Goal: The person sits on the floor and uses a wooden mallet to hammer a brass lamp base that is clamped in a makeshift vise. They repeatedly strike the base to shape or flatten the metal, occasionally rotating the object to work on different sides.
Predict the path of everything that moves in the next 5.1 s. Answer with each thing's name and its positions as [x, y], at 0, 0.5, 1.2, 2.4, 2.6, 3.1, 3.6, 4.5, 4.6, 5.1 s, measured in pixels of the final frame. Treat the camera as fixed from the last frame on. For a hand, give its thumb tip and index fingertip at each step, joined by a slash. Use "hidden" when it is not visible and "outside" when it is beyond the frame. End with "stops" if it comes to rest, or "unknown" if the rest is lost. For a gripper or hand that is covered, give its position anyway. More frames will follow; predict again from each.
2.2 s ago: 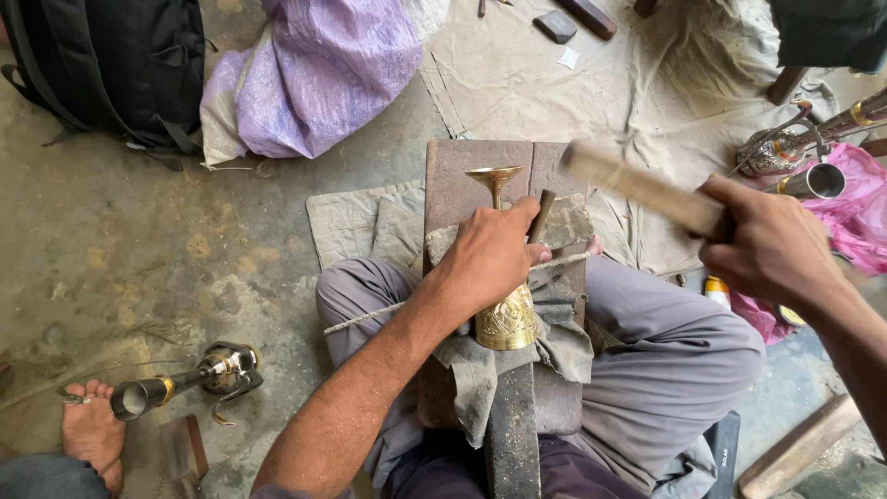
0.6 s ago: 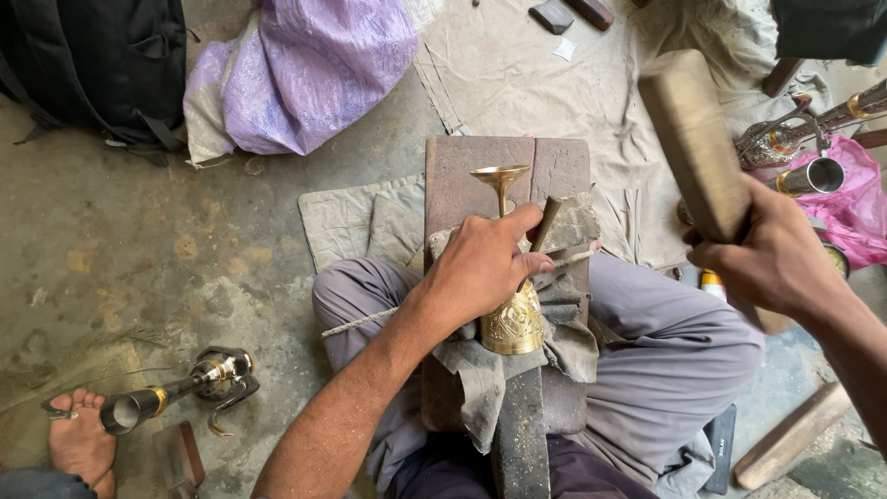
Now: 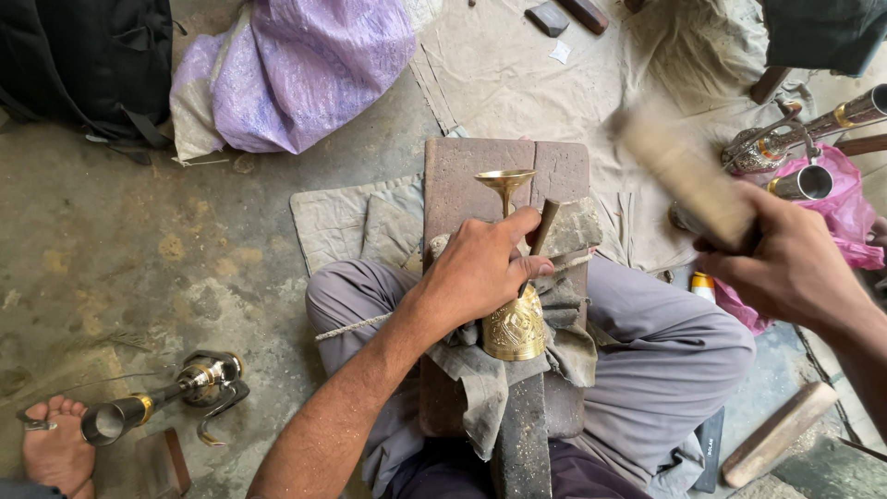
wooden mallet stick: [714, 202] [716, 203] [734, 213] [699, 232] [714, 227] [724, 236] [703, 265] [696, 327] [693, 325] [599, 433]
metal chisel punch: [541, 236] [540, 238] [531, 252] [530, 256] [531, 258] [532, 261] [532, 265] [507, 265] [484, 269] [461, 283]
left hand: [554, 270]/[531, 245] [552, 268]/[529, 241] [543, 284]/[526, 258] [539, 289]/[523, 261] [539, 289]/[524, 263] [537, 293]/[526, 269] [535, 296]/[527, 268] [521, 291]/[516, 269] [502, 294]/[490, 276] [480, 301]/[470, 294]
right hand: [702, 260]/[714, 222] [708, 262]/[720, 215] [736, 240]/[745, 207] [710, 256]/[727, 210] [703, 259]/[715, 215] [711, 274]/[716, 235] [720, 284]/[726, 255] [706, 342]/[722, 308] [668, 361]/[703, 343] [601, 383]/[616, 361]

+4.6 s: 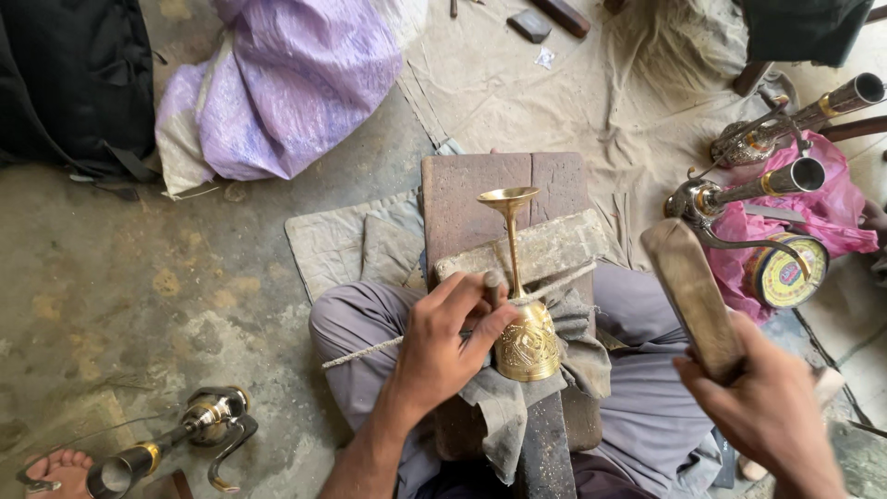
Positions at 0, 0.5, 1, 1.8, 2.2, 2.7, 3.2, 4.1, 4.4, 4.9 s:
wooden mallet stick: [705, 326] [620, 442] [626, 468] [606, 408] [777, 261] [700, 223] [701, 225] [724, 183] [700, 236] [715, 221]
metal chisel punch: [493, 290] [470, 304] [463, 314] [528, 257] [536, 259] [534, 259] [534, 262] [537, 262] stops
left hand: [514, 314]/[500, 296] [491, 321]/[479, 314] [479, 327]/[463, 317] [555, 289]/[524, 262] [556, 290]/[530, 260] [552, 290]/[527, 265] [552, 290]/[527, 267] [553, 295]/[532, 264] stops
right hand: [684, 365]/[717, 344] [617, 391]/[629, 367] [521, 347]/[534, 303] [588, 414]/[613, 388] [741, 310]/[786, 263] [735, 241]/[718, 205] [727, 245]/[706, 200] [715, 244]/[715, 205] [725, 261]/[717, 220] [730, 273]/[735, 224]

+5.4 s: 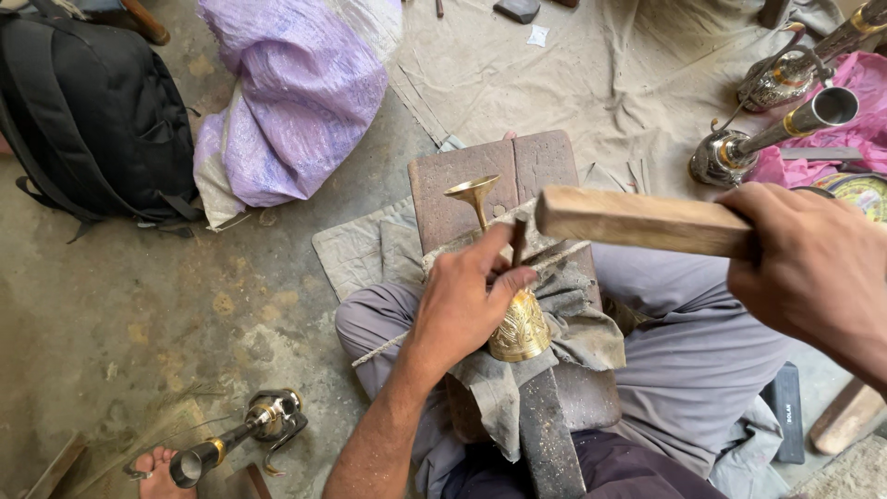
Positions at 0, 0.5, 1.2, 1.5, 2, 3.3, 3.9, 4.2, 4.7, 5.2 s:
wooden mallet stick: [700, 229] [691, 165] [670, 124] [666, 175] [660, 175] [685, 157] [701, 178] [696, 177] [703, 192] [725, 159]
metal chisel punch: [517, 247] [526, 226] [526, 224] [526, 226] [527, 222] [528, 228] [531, 229] stops
left hand: [532, 267]/[515, 248] [546, 257]/[518, 228] [543, 254]/[518, 223] [543, 260]/[518, 230] [544, 257]/[522, 226] [545, 266]/[520, 240] stops
right hand: [738, 239]/[728, 200] [713, 209]/[713, 151] [694, 178]/[676, 123] [699, 187]/[664, 151] [699, 192]/[665, 153] [711, 215]/[691, 171] [722, 218]/[695, 171] [717, 225]/[698, 176] [734, 218]/[715, 182] [727, 224]/[723, 169]

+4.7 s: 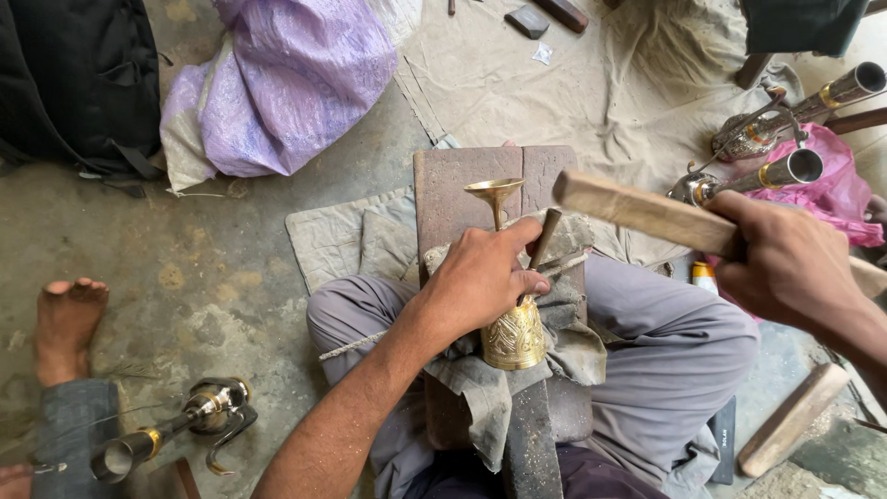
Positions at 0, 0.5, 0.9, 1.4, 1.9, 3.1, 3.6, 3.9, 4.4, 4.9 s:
wooden mallet stick: [696, 227] [720, 200] [718, 202] [704, 217] [720, 208] [702, 181] [672, 234] [702, 232] [671, 304] [650, 394]
metal chisel punch: [542, 243] [542, 243] [541, 245] [540, 249] [518, 260] [513, 268] [513, 272] [512, 272] [517, 284] [460, 324]
left hand: [550, 283]/[532, 247] [550, 285]/[531, 251] [548, 286]/[532, 252] [546, 290]/[531, 256] [527, 295]/[515, 268] [524, 303]/[512, 279] [521, 306]/[507, 283] [519, 308]/[508, 279] [522, 310]/[519, 276] [474, 344]/[462, 324]
right hand: [722, 255]/[708, 219] [716, 261]/[718, 209] [716, 260]/[721, 216] [710, 264]/[712, 213] [724, 248]/[732, 209] [687, 242]/[704, 206] [711, 252]/[710, 202] [717, 268]/[715, 226] [715, 325]/[720, 300] [631, 406]/[670, 386]

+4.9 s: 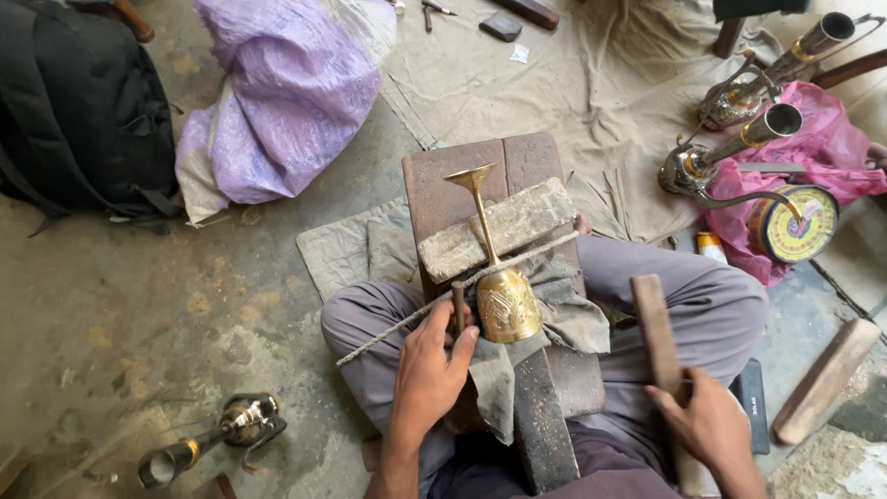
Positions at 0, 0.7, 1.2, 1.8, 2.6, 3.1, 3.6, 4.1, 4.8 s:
wooden mallet stick: [664, 363] [630, 415] [630, 415] [707, 302] [596, 213] [599, 222] [580, 220] [576, 223] [649, 233]
metal chisel punch: [459, 308] [450, 295] [423, 293] [484, 281] [491, 279] [490, 290] [482, 286] [483, 290] [461, 275]
left hand: [474, 324]/[462, 308] [465, 308]/[444, 280] [453, 304]/[431, 287] [512, 295]/[488, 269] [516, 289]/[491, 277] [511, 296]/[492, 293] [506, 295]/[488, 283] [506, 295]/[487, 286] [486, 285]/[469, 277]
right hand: [647, 378]/[684, 353] [512, 315]/[513, 275] [618, 303]/[646, 327] [694, 336]/[723, 313] [643, 197]/[639, 185] [646, 206]/[629, 174] [639, 207]/[636, 193] [624, 234]/[613, 198] [655, 263]/[679, 234]

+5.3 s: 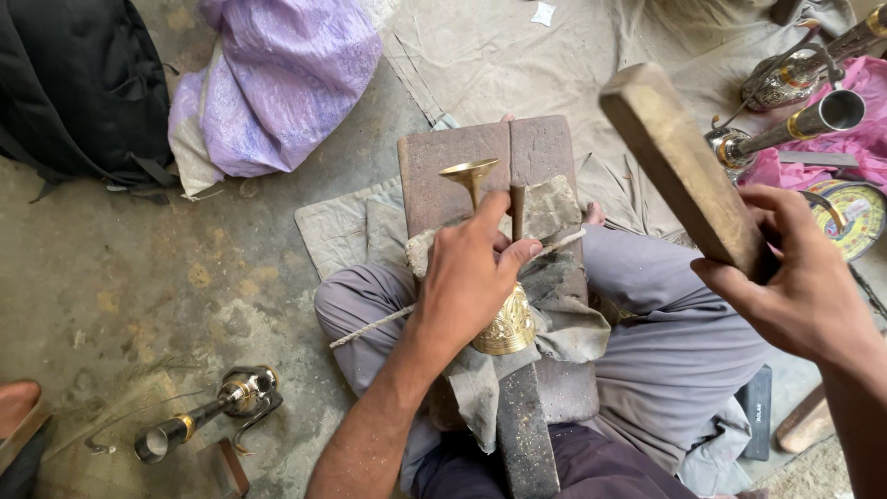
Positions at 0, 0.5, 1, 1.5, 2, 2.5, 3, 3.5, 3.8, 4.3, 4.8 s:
wooden mallet stick: [714, 215] [658, 147] [652, 172] [658, 158] [653, 150] [659, 175] [678, 173] [685, 159] [682, 142] [677, 179] [684, 175]
right hand: [702, 264]/[737, 197] [688, 203]/[671, 149] [701, 194]/[664, 149] [691, 179]/[680, 135] [687, 190]/[672, 140] [692, 196]/[668, 150] [708, 202]/[679, 148] [708, 192]/[688, 141] [706, 204]/[687, 147] [704, 208]/[689, 167] [717, 200]/[698, 153]

